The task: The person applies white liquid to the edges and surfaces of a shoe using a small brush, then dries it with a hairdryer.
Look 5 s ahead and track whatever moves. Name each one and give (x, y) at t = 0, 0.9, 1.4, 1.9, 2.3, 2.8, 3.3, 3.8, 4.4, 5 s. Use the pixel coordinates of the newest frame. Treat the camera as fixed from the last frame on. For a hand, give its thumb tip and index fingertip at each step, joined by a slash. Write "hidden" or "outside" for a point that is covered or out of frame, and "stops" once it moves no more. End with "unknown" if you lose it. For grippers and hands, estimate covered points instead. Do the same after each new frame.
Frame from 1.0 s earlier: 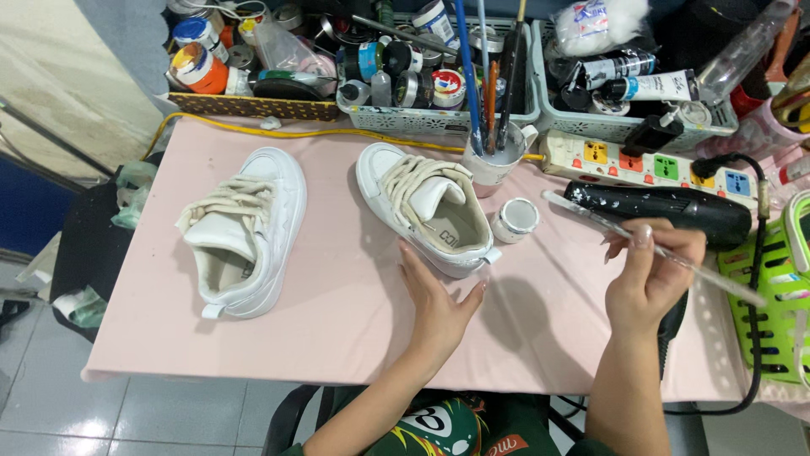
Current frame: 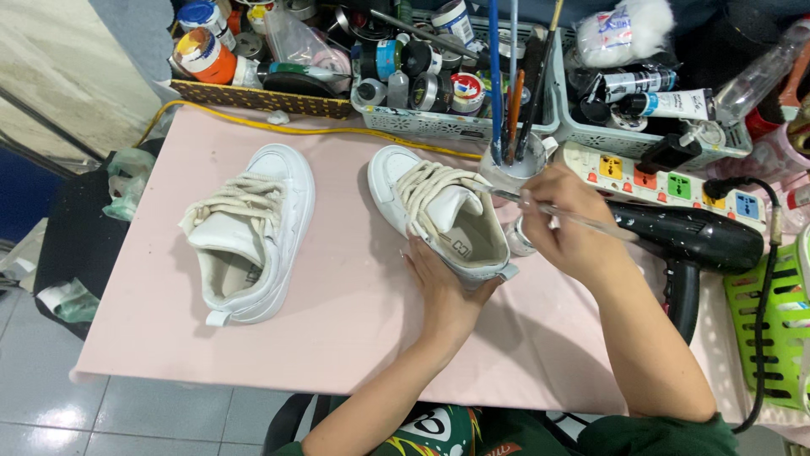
small clear-handled paintbrush: (557, 212) (518, 198) (517, 199) (554, 221) (551, 232) (551, 236) (553, 246) (552, 252) (570, 253) (671, 225)
left hand: (504, 279)/(415, 231) (503, 278)/(415, 228) (502, 278)/(416, 229) (500, 279)/(415, 229) (502, 278)/(416, 228) (501, 278)/(417, 229) (499, 280)/(415, 231) (498, 280)/(416, 232) (493, 279)/(415, 233) (475, 291)/(397, 232)
right hand: (520, 199)/(536, 196) (499, 198)/(518, 182) (496, 205)/(512, 188) (523, 211)/(540, 201) (517, 223)/(536, 215) (516, 224)/(532, 213) (523, 232)/(543, 226) (527, 241)/(544, 238) (538, 242)/(550, 235) (654, 207)/(669, 212)

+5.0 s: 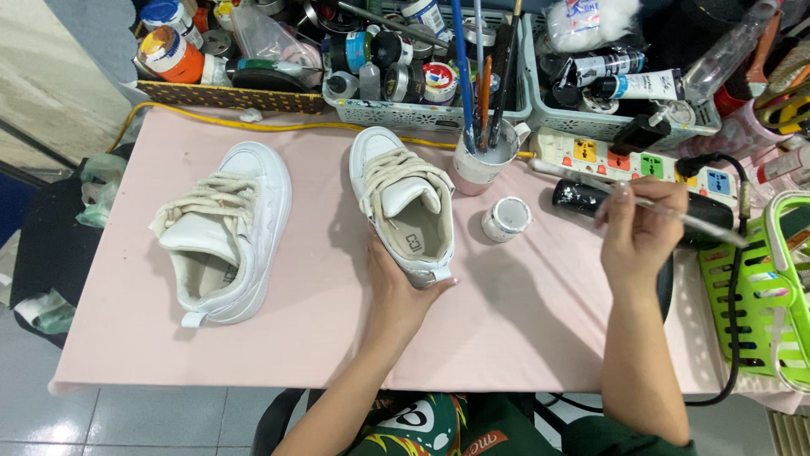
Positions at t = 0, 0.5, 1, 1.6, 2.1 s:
small clear-handled paintbrush: (637, 203) (548, 200) (526, 191) (526, 191) hidden
black hairdryer: (671, 222) (671, 222) (671, 222) (678, 224) (611, 182)
left hand: (453, 278)/(372, 224) (448, 273)/(378, 216) stops
right hand: (622, 186)/(636, 190) (543, 215)/(536, 181) (610, 219)/(608, 192) (657, 276)/(672, 273) (601, 257)/(629, 238)

